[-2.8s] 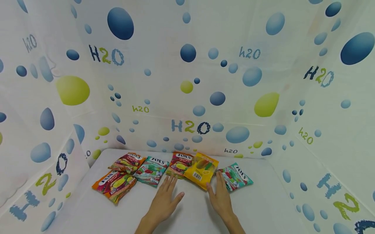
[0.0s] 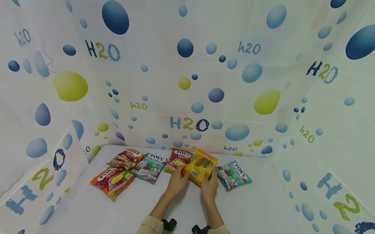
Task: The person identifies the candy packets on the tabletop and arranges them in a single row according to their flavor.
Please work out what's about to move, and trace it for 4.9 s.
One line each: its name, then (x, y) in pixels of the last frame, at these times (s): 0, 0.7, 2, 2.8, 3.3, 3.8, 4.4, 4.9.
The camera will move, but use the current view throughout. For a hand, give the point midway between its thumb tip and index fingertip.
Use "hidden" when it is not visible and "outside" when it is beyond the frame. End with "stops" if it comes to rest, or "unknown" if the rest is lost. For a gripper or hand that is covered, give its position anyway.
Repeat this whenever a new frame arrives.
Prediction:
yellow candy packet: (200, 167) (200, 167) (200, 168) (196, 166) (190, 166) (187, 167) (182, 168) (175, 169)
left hand: (184, 168) (184, 170) (183, 173) (178, 173) (171, 174) (167, 175) (162, 177) (155, 181)
right hand: (206, 169) (207, 171) (205, 172) (203, 172) (197, 172) (193, 173) (190, 174) (182, 176)

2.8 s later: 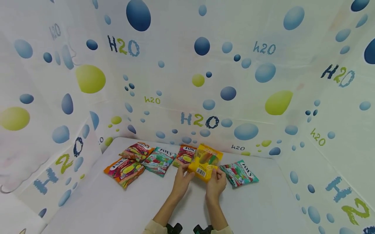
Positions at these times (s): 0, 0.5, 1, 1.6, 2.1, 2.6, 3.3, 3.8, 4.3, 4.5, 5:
yellow candy packet: (205, 162) (200, 162) (196, 162) (192, 163) (185, 164) (181, 166) (173, 170) (166, 172) (157, 176) (154, 177) (146, 181)
left hand: (187, 167) (181, 168) (177, 170) (172, 171) (165, 174) (160, 176) (151, 181) (143, 185) (133, 190) (130, 192) (120, 197)
right hand: (211, 168) (205, 168) (202, 168) (198, 169) (192, 171) (187, 173) (180, 178) (172, 181) (164, 184) (161, 185) (153, 189)

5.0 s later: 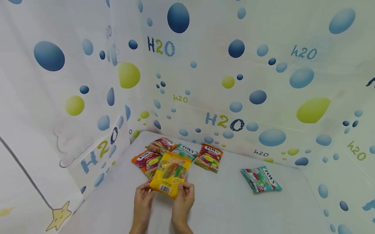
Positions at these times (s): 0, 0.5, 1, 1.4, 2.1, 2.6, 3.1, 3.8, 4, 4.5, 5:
yellow candy packet: (171, 174) (160, 178) (153, 182) (147, 185) (140, 187) (136, 189) (132, 188) stops
left hand: (146, 186) (136, 189) (127, 192) (121, 196) (114, 198) (110, 198) (105, 197) (104, 194) (105, 194) stops
right hand: (177, 183) (166, 185) (158, 189) (153, 192) (147, 195) (142, 195) (137, 194) (134, 192) (135, 193) (135, 194) (135, 197)

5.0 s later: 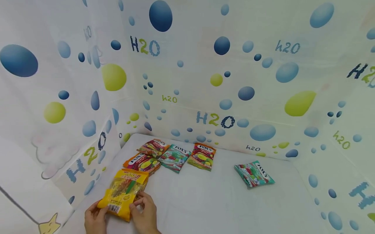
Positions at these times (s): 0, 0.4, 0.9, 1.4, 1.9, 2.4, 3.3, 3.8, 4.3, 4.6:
left hand: (98, 203) (98, 203) (97, 204) (94, 200) (112, 190) (150, 179) (177, 169) (181, 166) (186, 165) (188, 163)
right hand: (127, 203) (127, 204) (128, 204) (138, 200) (152, 191) (165, 183) (191, 172) (200, 169) (206, 166) (208, 164)

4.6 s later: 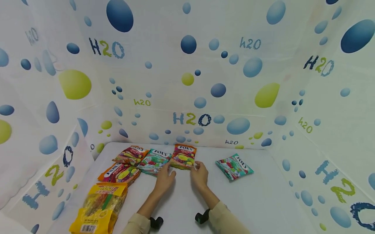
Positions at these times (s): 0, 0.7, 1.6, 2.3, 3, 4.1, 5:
left hand: (169, 166) (170, 162) (168, 163) (169, 162) (168, 162) (164, 163) (160, 167)

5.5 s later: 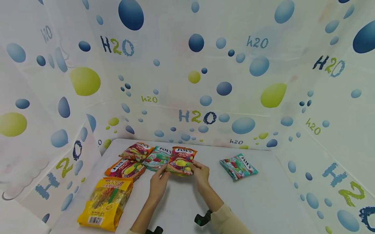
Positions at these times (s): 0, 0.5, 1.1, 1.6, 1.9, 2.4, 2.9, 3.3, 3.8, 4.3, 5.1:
red Fox's Fruits candy packet: (182, 161) (180, 164) (177, 169) (174, 173) (172, 176) (168, 180) (162, 184) (158, 187) (155, 191) (152, 195) (148, 201)
left hand: (163, 167) (160, 170) (157, 175) (154, 179) (151, 182) (145, 186) (139, 192) (135, 196) (131, 200) (129, 205) (125, 211)
right hand: (187, 163) (185, 166) (183, 171) (180, 174) (178, 177) (174, 181) (168, 185) (165, 188) (161, 192) (158, 196) (153, 202)

